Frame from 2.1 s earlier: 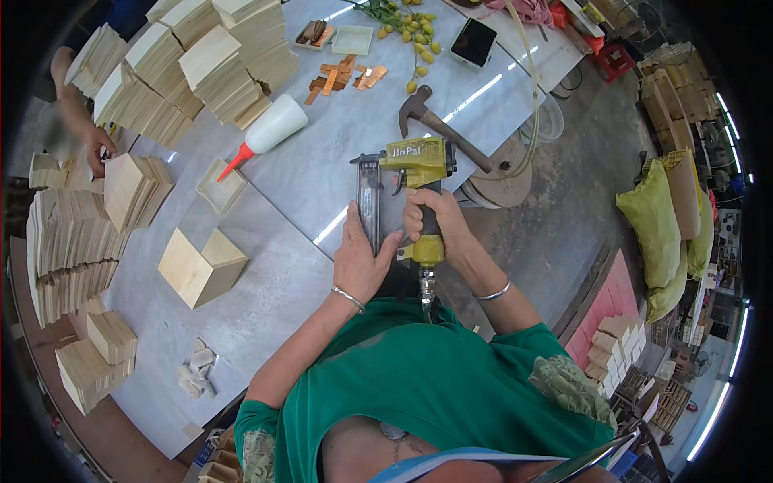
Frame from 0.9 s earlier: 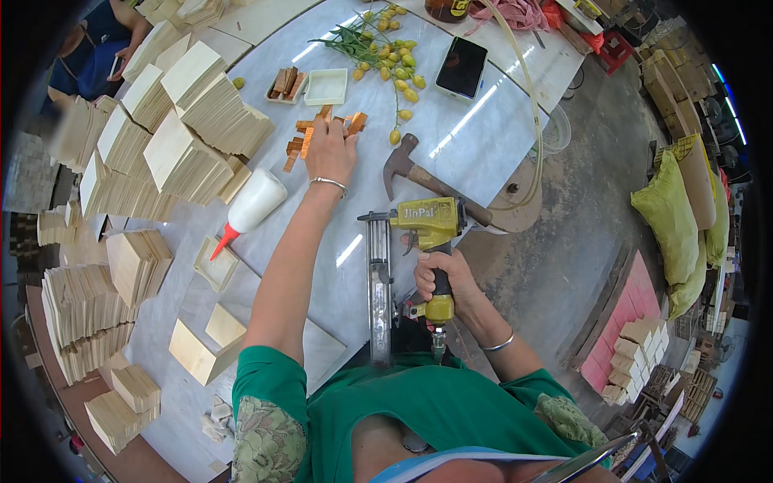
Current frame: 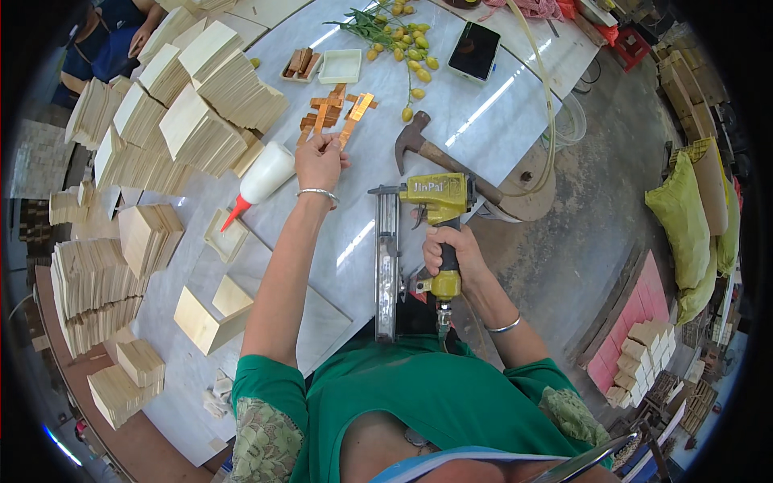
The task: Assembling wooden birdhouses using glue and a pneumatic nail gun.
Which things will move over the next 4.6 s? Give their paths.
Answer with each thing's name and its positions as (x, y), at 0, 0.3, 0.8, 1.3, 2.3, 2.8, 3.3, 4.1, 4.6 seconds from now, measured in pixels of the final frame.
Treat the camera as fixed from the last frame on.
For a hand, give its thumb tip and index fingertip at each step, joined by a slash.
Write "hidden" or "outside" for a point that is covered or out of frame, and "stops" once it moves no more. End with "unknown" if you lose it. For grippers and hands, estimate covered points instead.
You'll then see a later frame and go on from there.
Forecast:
yellow pneumatic nail gun: (432, 215) (434, 213) (433, 215) (432, 215) (433, 216) (432, 217) (433, 214) (393, 233) (379, 257)
copper-colored nail strip: (320, 120) (324, 128) (330, 143) (337, 157) (385, 213) (383, 201) (382, 203) hidden hidden
copper-colored nail strip: (348, 130) (350, 160) (355, 161) (343, 166) stops
left hand: (338, 138)/(341, 138) (340, 161)/(332, 160) (352, 167)/(342, 165) (335, 164)/(330, 164) (380, 221)/(374, 218) (384, 224)/(382, 206) (380, 228)/(366, 205) (364, 300)/(356, 293) (274, 304)/(261, 288)
right hand: (432, 230)/(436, 240) (432, 229)/(437, 240) (433, 228)/(439, 241) (432, 229)/(436, 238) (430, 228)/(434, 238) (431, 226)/(435, 239) (431, 216)/(420, 217) (401, 233)/(377, 231) (403, 268)/(393, 226)

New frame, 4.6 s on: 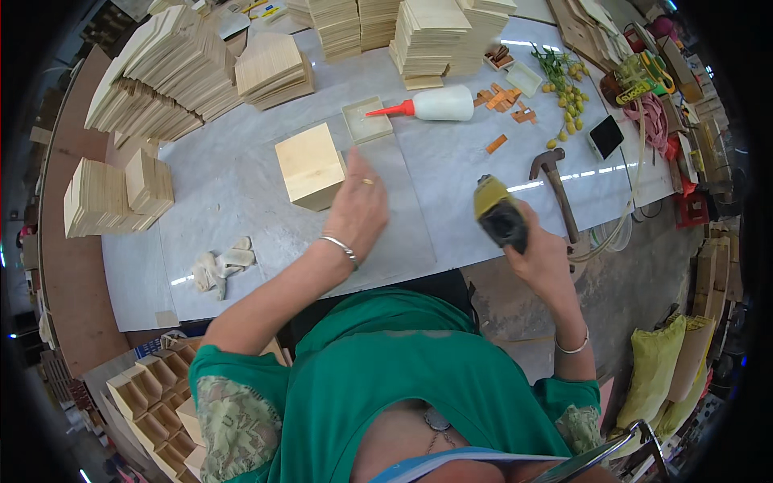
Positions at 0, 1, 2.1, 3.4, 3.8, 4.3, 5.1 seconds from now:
yellow pneumatic nail gun: (502, 220) (470, 209) stops
white glue bottle with red nozzle: (438, 104) (438, 104) (436, 118) (311, 156) (300, 140) (308, 113) (309, 163)
left hand: (372, 205)/(370, 184) (309, 245)/(291, 221) (298, 250)/(267, 218) (294, 246)/(275, 224) stops
right hand: (505, 242)/(518, 206) (446, 92)/(462, 72) (456, 105)/(467, 67) (312, 147)/(332, 94) (304, 130)/(321, 76) (310, 103)/(325, 54) (315, 157)/(333, 95)

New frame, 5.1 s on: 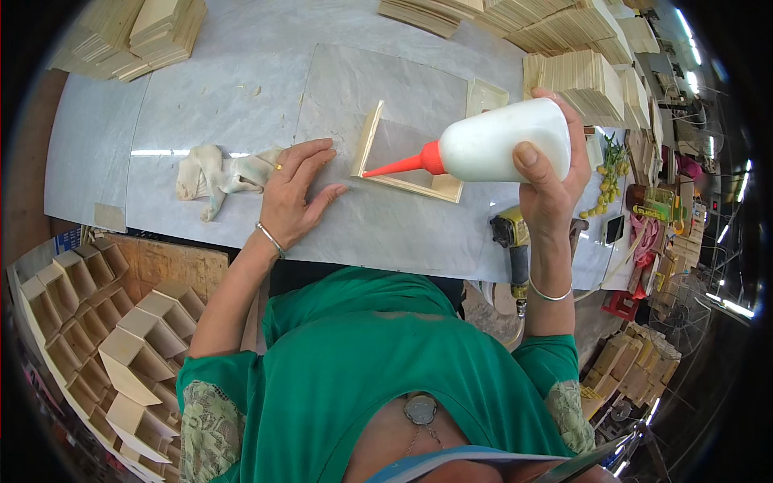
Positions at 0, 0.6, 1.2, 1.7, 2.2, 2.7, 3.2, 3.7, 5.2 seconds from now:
white glue bottle with red nozzle: (498, 142) (530, 169) (564, 197) (568, 195) (575, 167) (577, 144) (544, 151) (533, 150) (559, 157)
pentagonal wooden panel: hidden hidden hidden hidden hidden hidden outside outside (430, 113)
right hand: (516, 147)/(538, 92) (551, 175)/(570, 123) (578, 204)/(597, 161) (584, 201)/(603, 161) (588, 170)/(611, 139) (593, 146)/(612, 123) (570, 147)/(561, 141) (555, 150)/(560, 148) (487, 162)/(474, 146)

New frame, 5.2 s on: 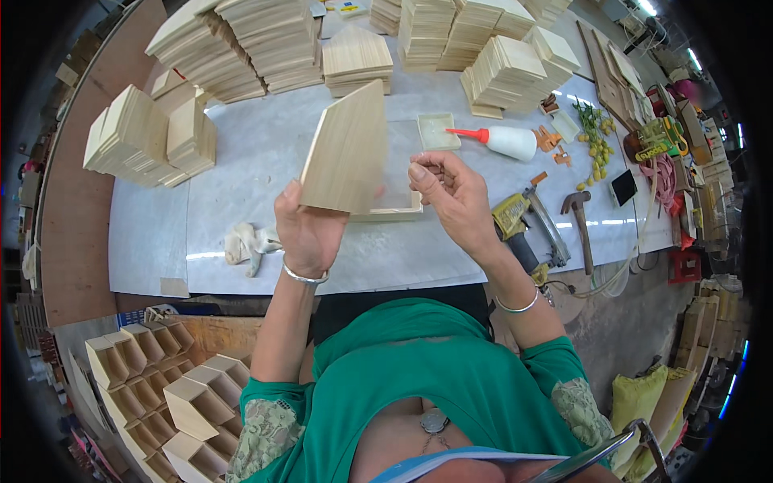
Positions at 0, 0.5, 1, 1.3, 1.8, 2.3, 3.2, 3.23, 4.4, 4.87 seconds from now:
pentagonal wooden panel: (347, 155) (389, 167) (384, 162) (389, 171) (385, 172) (385, 174) (389, 171) stops
left hand: (282, 177)/(337, 137) (336, 188)/(342, 176) (347, 189)/(336, 169) (362, 220)/(342, 182) (358, 219)/(341, 183) (349, 214)/(341, 195) (349, 210)/(345, 197) (349, 210)/(345, 198) (357, 206)/(356, 191) (359, 206)/(355, 192)
right hand: (414, 171)/(413, 165) (425, 178)/(420, 182) (422, 161)/(424, 159) (428, 170)/(430, 170) (422, 177)/(431, 174) (432, 219)/(435, 212) (440, 210)/(439, 201) (440, 210)/(439, 202) (441, 210)/(441, 205) (440, 212)/(441, 207)

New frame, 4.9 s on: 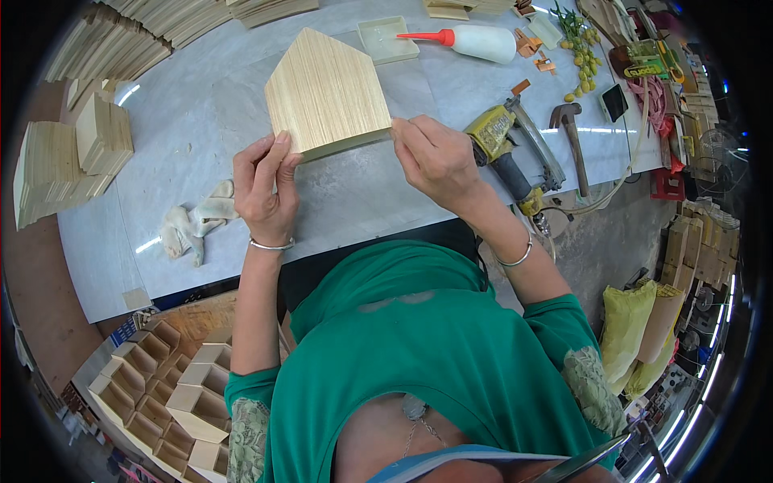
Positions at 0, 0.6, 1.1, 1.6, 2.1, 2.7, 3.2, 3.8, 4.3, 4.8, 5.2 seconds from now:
yellow pneumatic nail gun: (501, 145) (501, 145) (493, 139) (526, 141) (472, 129) (462, 126) (413, 129) (374, 140) (344, 144) (344, 137) (393, 114)
pentagonal wooden panel: (326, 95) (326, 96) (326, 95) (328, 93) (325, 92) (323, 91) (319, 92) (314, 88) (311, 85) (307, 81) (326, 82)
left hand: (294, 151)/(285, 136) (296, 150)/(286, 135) (296, 149)/(286, 134) (299, 147)/(290, 131) (299, 147)/(291, 131) (302, 147)/(292, 130) (307, 148)/(294, 131) (293, 164)/(286, 136) (287, 175)/(288, 135) (291, 161)/(286, 133) (289, 98)/(289, 82)
right hand: (401, 138)/(402, 133) (399, 138)/(406, 140) (497, 162)/(514, 125) (519, 172)/(531, 153) (472, 176)/(474, 157) (463, 181)/(469, 173) (425, 184)/(423, 171) (402, 193)/(409, 174) (374, 195)/(404, 185) (383, 190)/(397, 162) (416, 165)/(441, 165)

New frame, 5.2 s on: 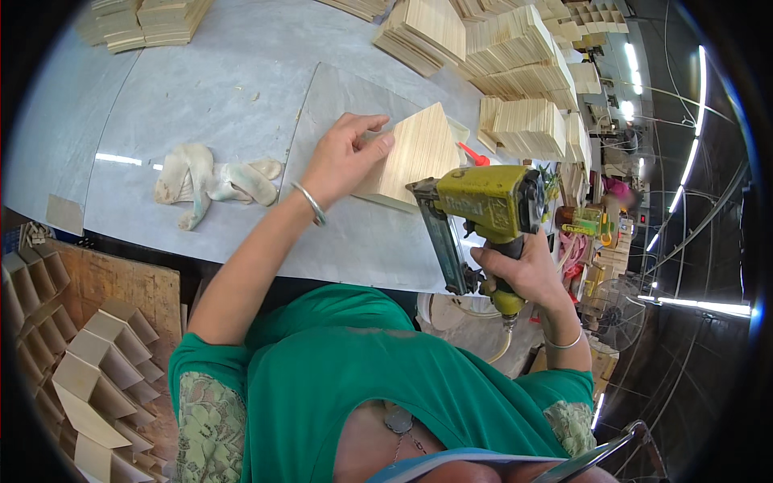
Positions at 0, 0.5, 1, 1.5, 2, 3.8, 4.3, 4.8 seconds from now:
yellow pneumatic nail gun: (483, 217) (496, 219) (500, 220) (500, 171) (479, 149) (486, 196) (477, 196) (510, 238)
U-shaped wooden birdhouse frame: (370, 187) (375, 176) (380, 154) (382, 153) (380, 153) (373, 165) (374, 172) (374, 172)
pentagonal wooden panel: (422, 150) (426, 157) (427, 156) (424, 174) (423, 176) (423, 148) (417, 153) (417, 153)
left hand: (389, 139)/(387, 122) (399, 134)/(401, 142) (404, 157)/(399, 136) (401, 158)/(387, 131) (402, 160)/(384, 134) (388, 183)/(387, 126) (370, 221)/(383, 183) (233, 191)/(229, 172)
right hand: (475, 253)/(485, 259) (484, 260)/(493, 258) (487, 261)/(493, 258) (497, 209)/(497, 179) (485, 184)/(485, 160) (486, 233)/(490, 203) (478, 225)/(484, 208) (500, 255)/(506, 252)

